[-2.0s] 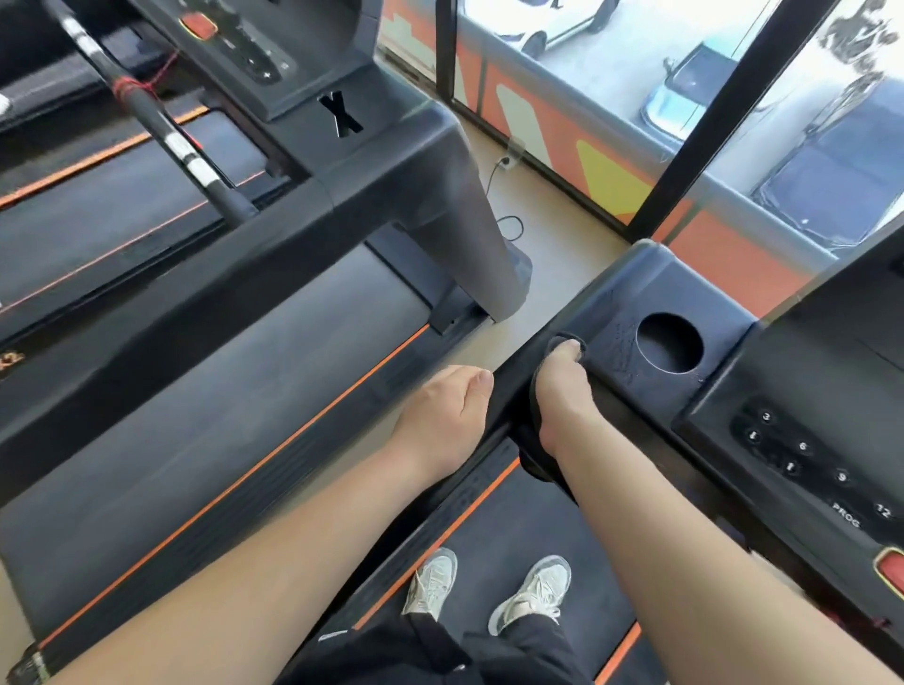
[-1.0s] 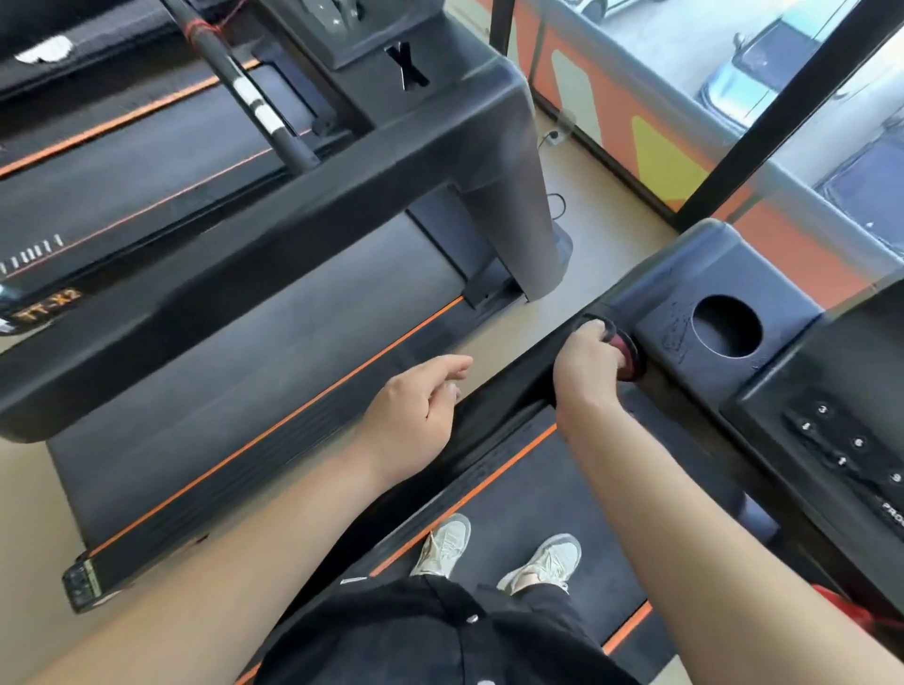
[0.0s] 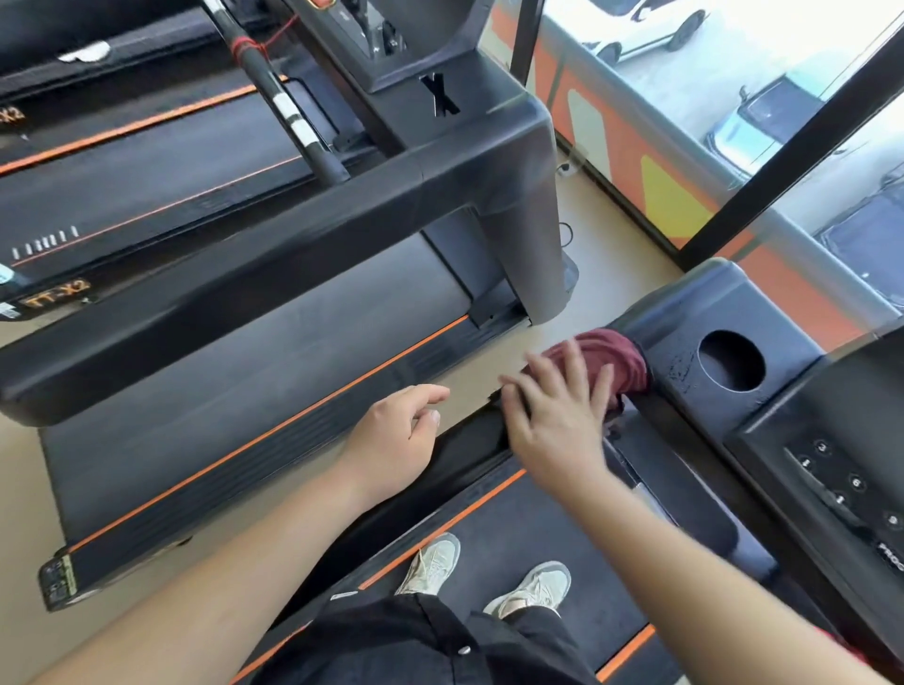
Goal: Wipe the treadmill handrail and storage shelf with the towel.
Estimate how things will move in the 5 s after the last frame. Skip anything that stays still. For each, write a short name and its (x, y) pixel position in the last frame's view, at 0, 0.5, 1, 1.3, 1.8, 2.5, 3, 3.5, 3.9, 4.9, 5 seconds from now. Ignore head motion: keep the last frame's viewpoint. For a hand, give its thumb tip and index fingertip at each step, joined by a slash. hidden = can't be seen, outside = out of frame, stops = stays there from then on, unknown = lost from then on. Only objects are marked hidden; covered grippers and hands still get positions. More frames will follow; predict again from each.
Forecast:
maroon and dark gray towel: (590, 370) (568, 378) (738, 418) (815, 290) (736, 354) (772, 369) (776, 367) (780, 351) (690, 338) (735, 377) (728, 376)
left hand: (428, 410)/(446, 387) (516, 429)/(504, 358) (724, 377)/(728, 401) (878, 230)/(853, 259) (761, 404)/(767, 359) (825, 421)/(800, 360) (792, 413)/(790, 364) (806, 368)/(818, 329) (692, 364)/(674, 327) (766, 397)/(736, 392) (761, 404)/(725, 392)
right hand: (509, 389)/(504, 382) (532, 370)/(519, 403) (818, 382)/(791, 418) (833, 426)/(869, 400) (810, 428)/(868, 413) (858, 438)/(858, 425) (836, 428)/(865, 415) (829, 423)/(869, 409) (823, 422)/(871, 410) stops

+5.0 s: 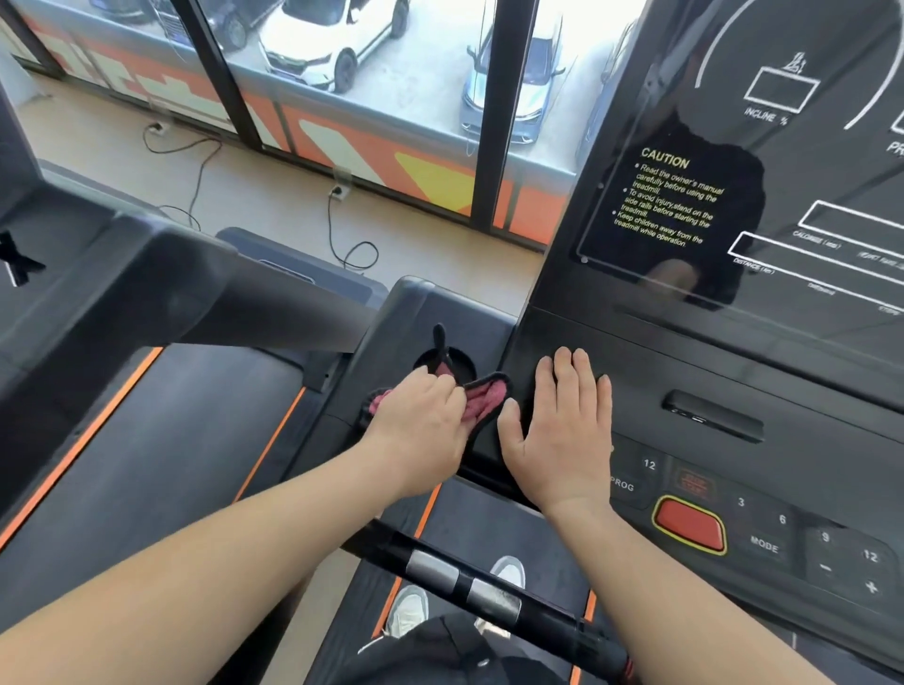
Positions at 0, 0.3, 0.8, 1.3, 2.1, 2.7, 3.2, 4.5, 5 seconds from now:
maroon and dark gray towel: (442, 398) (431, 391) (435, 393) (457, 347) (437, 300) (420, 376) (385, 393) (434, 306) (404, 355)
left hand: (470, 415)/(455, 407) (456, 415)/(433, 382) (463, 404)/(448, 404) (493, 376)/(499, 333) (467, 320)/(471, 288) (471, 406)/(452, 378) (405, 415)/(389, 385) (497, 324)/(495, 289) (447, 370)/(449, 346)
right hand: (520, 401)/(557, 363) (520, 402)/(557, 364) (521, 401)/(556, 363) (520, 402)/(552, 376) (515, 407)/(555, 364) (511, 411)/(553, 364) (513, 410)/(553, 365) (521, 411)/(554, 365) (495, 419)/(545, 366)

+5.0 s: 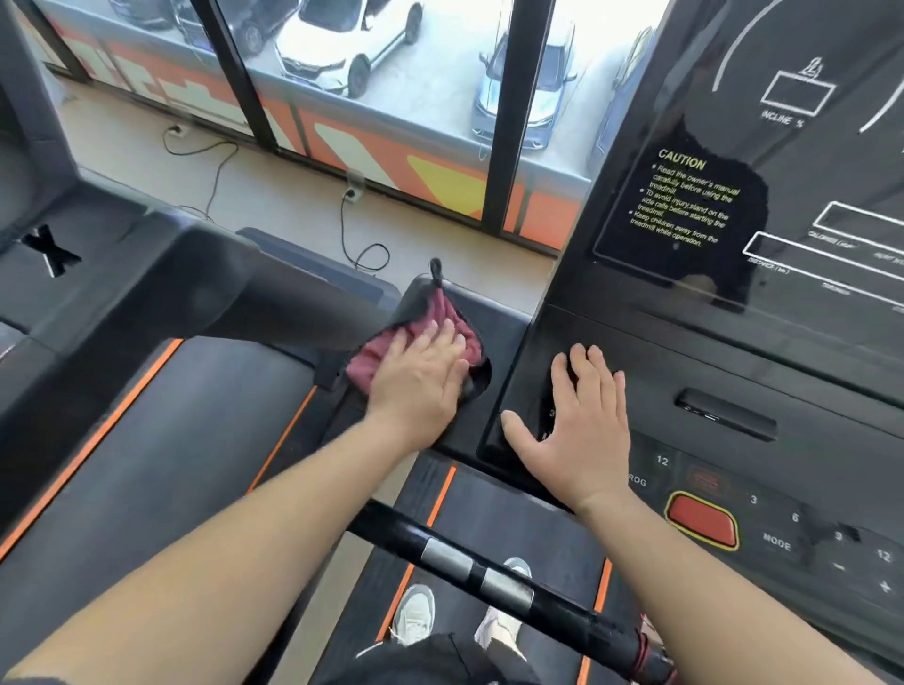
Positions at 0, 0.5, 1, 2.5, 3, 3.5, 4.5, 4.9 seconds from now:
maroon and dark gray towel: (421, 349) (416, 391) (410, 534) (419, 558) (483, 594) (495, 588) (392, 534) (473, 568)
left hand: (463, 364)/(464, 342) (474, 394)/(467, 397) (434, 566)/(433, 511) (495, 610)/(484, 552) (544, 661)/(538, 584) (538, 664)/(544, 595) (411, 561)/(391, 505) (488, 610)/(485, 553)
right hand: (510, 413)/(559, 362) (521, 494)/(520, 468) (535, 660)/(588, 572) (605, 674)/(633, 653) (604, 673)/(631, 653) (606, 673)/(632, 660) (602, 677)/(633, 661) outside/(693, 654)

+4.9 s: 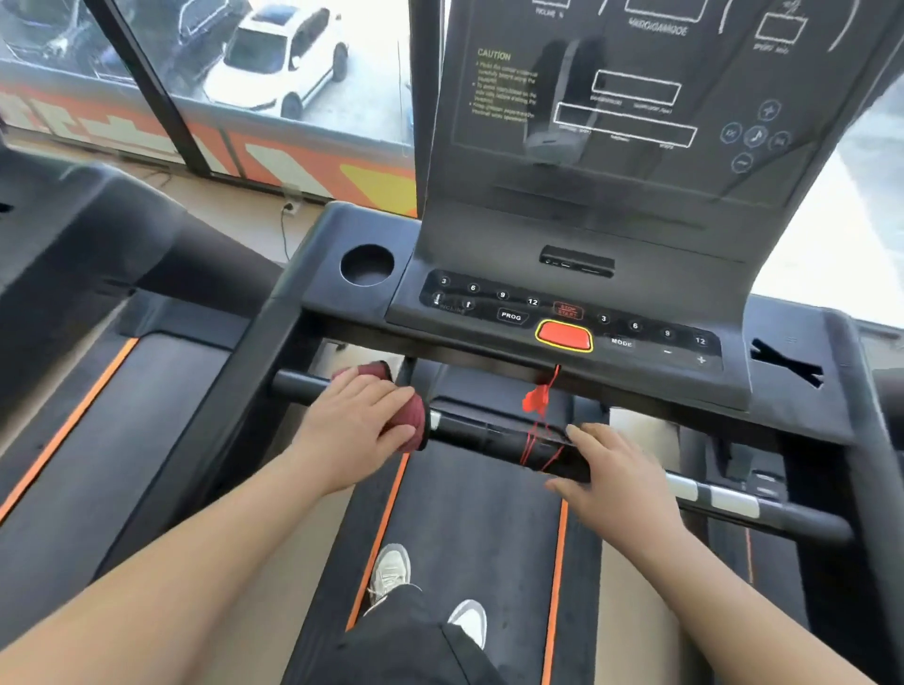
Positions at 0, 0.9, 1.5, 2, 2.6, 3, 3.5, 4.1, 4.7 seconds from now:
maroon and dark gray towel: (391, 405) (454, 430) (367, 394) (440, 418) (341, 390) (465, 416) (530, 423) (547, 446) (534, 440)
left hand: (404, 430)/(403, 399) (452, 424)/(444, 429) (385, 398)/(379, 404) (448, 431)/(448, 406) (352, 409)/(355, 379) (497, 433)/(494, 420) (525, 404)/(532, 406) (572, 461)/(564, 442) (525, 460)/(520, 462)
right hand: (548, 485)/(568, 433) (571, 468)/(583, 448) (578, 468)/(588, 455) (508, 465)/(526, 411) (466, 447)/(498, 395) (548, 484)/(583, 425) (629, 497)/(643, 471) (628, 488)/(645, 472) (631, 488)/(648, 476)

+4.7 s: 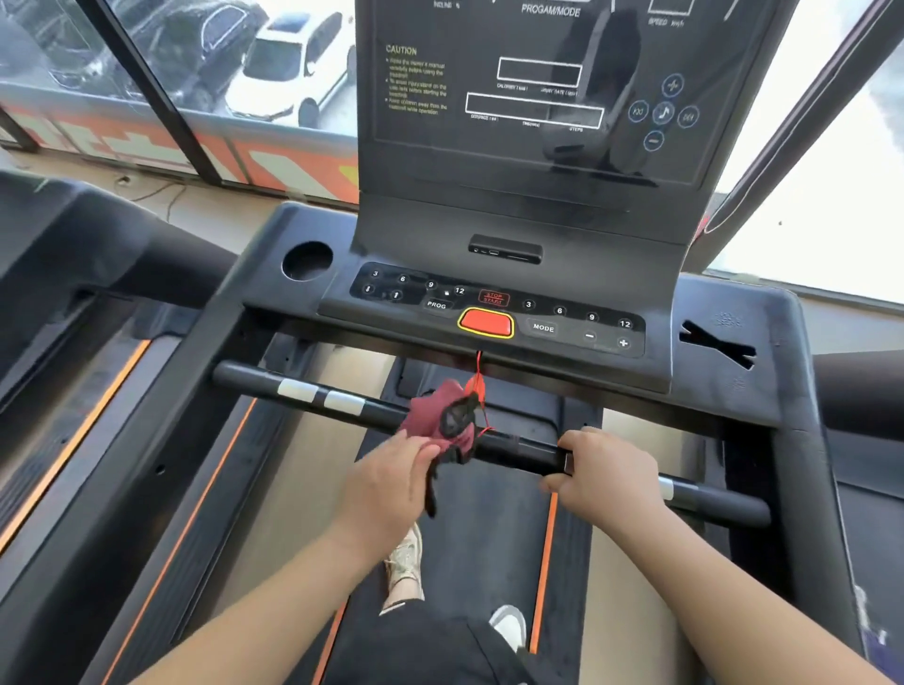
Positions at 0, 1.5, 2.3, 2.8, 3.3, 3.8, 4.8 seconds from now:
maroon and dark gray towel: (441, 424) (496, 433) (654, 475) (684, 483) (579, 461) (625, 470) (666, 472)
left hand: (424, 442)/(431, 446) (549, 450)/(533, 435) (704, 538)/(689, 482) (753, 520)/(716, 496) (636, 478)/(606, 469) (639, 527)/(666, 488) (735, 503)/(713, 494)
right hand: (544, 471)/(563, 459) (638, 499)/(663, 476) (810, 483)/(823, 459) stops

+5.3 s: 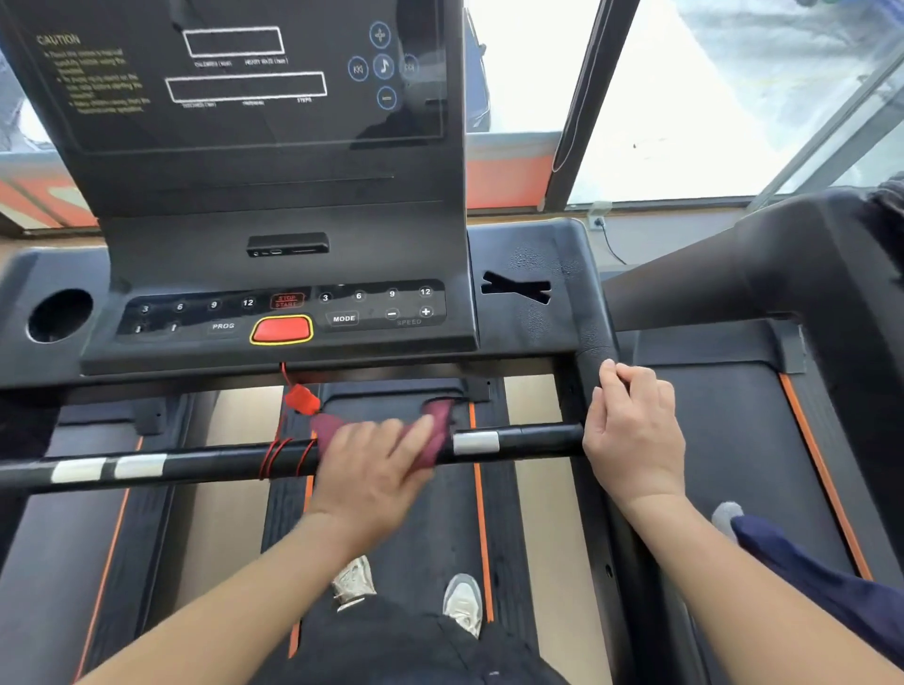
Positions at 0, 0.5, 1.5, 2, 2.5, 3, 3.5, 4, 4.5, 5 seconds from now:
maroon and dark gray towel: (387, 436) (491, 381) (545, 299) (552, 301) (554, 300) (541, 251) (535, 258) (540, 277) (532, 237) (560, 316)
left hand: (427, 470)/(422, 423) (444, 343)/(475, 376) (578, 314)/(563, 270) (584, 318)/(568, 270) (581, 311)/(573, 272) (475, 243)/(475, 249) (457, 242)/(462, 239) (457, 237)/(464, 232) (456, 240)/(460, 244) (483, 295)/(492, 295)
right hand: (608, 393)/(613, 367) (606, 382)/(603, 377) (627, 321)/(610, 315) (626, 324)/(615, 315) (625, 304)/(626, 292) (488, 247)/(499, 215) (487, 270)/(486, 234) (491, 299)/(494, 264) (479, 221)/(490, 217) (536, 339)/(530, 301)

